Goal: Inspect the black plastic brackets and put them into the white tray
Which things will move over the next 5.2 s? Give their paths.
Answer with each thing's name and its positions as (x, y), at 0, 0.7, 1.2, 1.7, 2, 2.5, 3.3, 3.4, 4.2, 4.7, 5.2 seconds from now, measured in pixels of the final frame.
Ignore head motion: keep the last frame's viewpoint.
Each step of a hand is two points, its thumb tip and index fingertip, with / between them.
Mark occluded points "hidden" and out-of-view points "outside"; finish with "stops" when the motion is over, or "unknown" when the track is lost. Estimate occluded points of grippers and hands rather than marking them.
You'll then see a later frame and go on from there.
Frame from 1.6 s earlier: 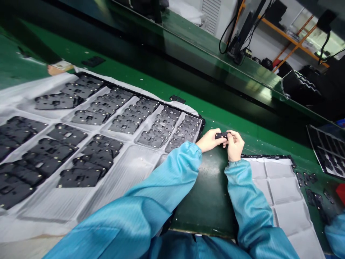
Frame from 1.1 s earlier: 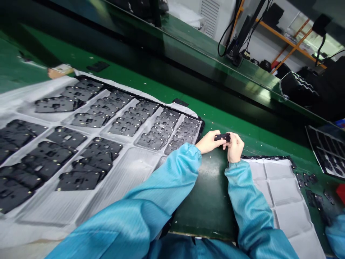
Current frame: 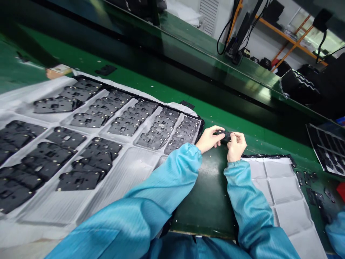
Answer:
black plastic bracket: (223, 136) (218, 133) (212, 125) (201, 116) (201, 120) (213, 125) (224, 129) (223, 130) (221, 132) (219, 131) (25, 165)
black plastic bracket: (187, 105) (187, 105) (187, 105) (187, 105) (187, 105) (187, 105) (187, 105) (187, 105) (187, 105) (187, 105) (216, 118)
left hand: (225, 135)/(224, 132) (215, 125)/(215, 126) (208, 120)/(209, 120) (198, 111)/(200, 113) (200, 111)/(202, 114) (209, 116)/(211, 118) (212, 119)/(215, 126) (217, 123)/(218, 124) (218, 128)/(219, 126) (216, 126)/(219, 127) (4, 149)/outside
right hand: (232, 133)/(232, 135) (219, 137)/(223, 132) (213, 143)/(210, 145) (207, 143)/(205, 143) (220, 122)/(220, 119) (234, 123)/(229, 124) (225, 132)/(227, 126) (225, 133)/(227, 127) (222, 134)/(223, 128) (224, 131)/(222, 130) (218, 120)/(223, 113)

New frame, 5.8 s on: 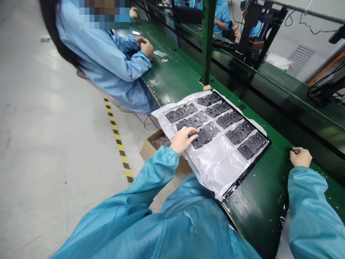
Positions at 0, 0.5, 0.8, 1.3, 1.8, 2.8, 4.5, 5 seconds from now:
black plastic bracket: (296, 152) (297, 157) (280, 164) (280, 167) (275, 166) (269, 164) (284, 167) (279, 162)
left hand: (197, 136)/(198, 133) (295, 159)/(294, 150) (286, 169)/(283, 169) (286, 170)/(287, 170) (288, 174)/(285, 172) (285, 174)/(275, 171) (292, 171)/(288, 170) (284, 155)/(283, 157)
right hand: (291, 152)/(293, 151) (298, 159)/(300, 158) (288, 167)/(286, 165) (291, 167)/(287, 167) (289, 168)/(286, 168) (281, 168)/(282, 165) (296, 168)/(291, 168) (289, 166)/(286, 171)

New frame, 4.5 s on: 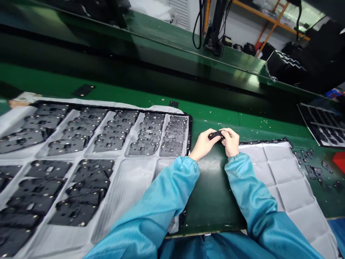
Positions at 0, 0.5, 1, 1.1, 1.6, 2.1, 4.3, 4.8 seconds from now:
black plastic bracket: (216, 135) (210, 134) (210, 134) (213, 132) (216, 133) (213, 131) (184, 113) (22, 252)
black plastic bracket: (174, 104) (174, 104) (174, 104) (174, 104) (174, 104) (174, 104) hidden (206, 113)
left hand: (220, 137)/(218, 136) (207, 127)/(209, 128) (207, 129)/(207, 128) (209, 130)/(208, 128) (212, 132)/(210, 132) (211, 131)/(210, 124) (135, 114)/(149, 103) (35, 225)/(49, 212)
right hand: (222, 131)/(220, 131) (216, 133)/(218, 138) (215, 135)/(215, 139) (215, 135)/(216, 138) (215, 136)/(218, 139) (219, 132)/(221, 136) (209, 108)/(206, 104) (206, 113)/(211, 108)

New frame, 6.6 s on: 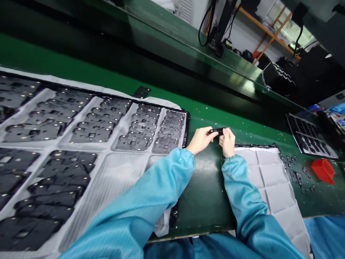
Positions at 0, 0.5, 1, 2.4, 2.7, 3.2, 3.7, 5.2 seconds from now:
left hand: (217, 133)/(212, 138) (218, 134)/(212, 140) (218, 134)/(212, 140) (215, 133)/(210, 138) (217, 134)/(211, 139) (218, 134)/(217, 133) (208, 127)/(212, 129) (209, 128)/(211, 126)

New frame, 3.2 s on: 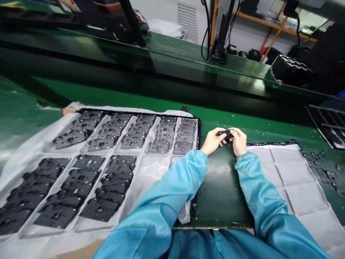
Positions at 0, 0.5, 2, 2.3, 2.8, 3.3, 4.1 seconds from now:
left hand: (227, 134)/(226, 133) (217, 129)/(221, 130) stops
right hand: (231, 131)/(229, 130) (226, 132)/(226, 132) (225, 132)/(224, 135) stops

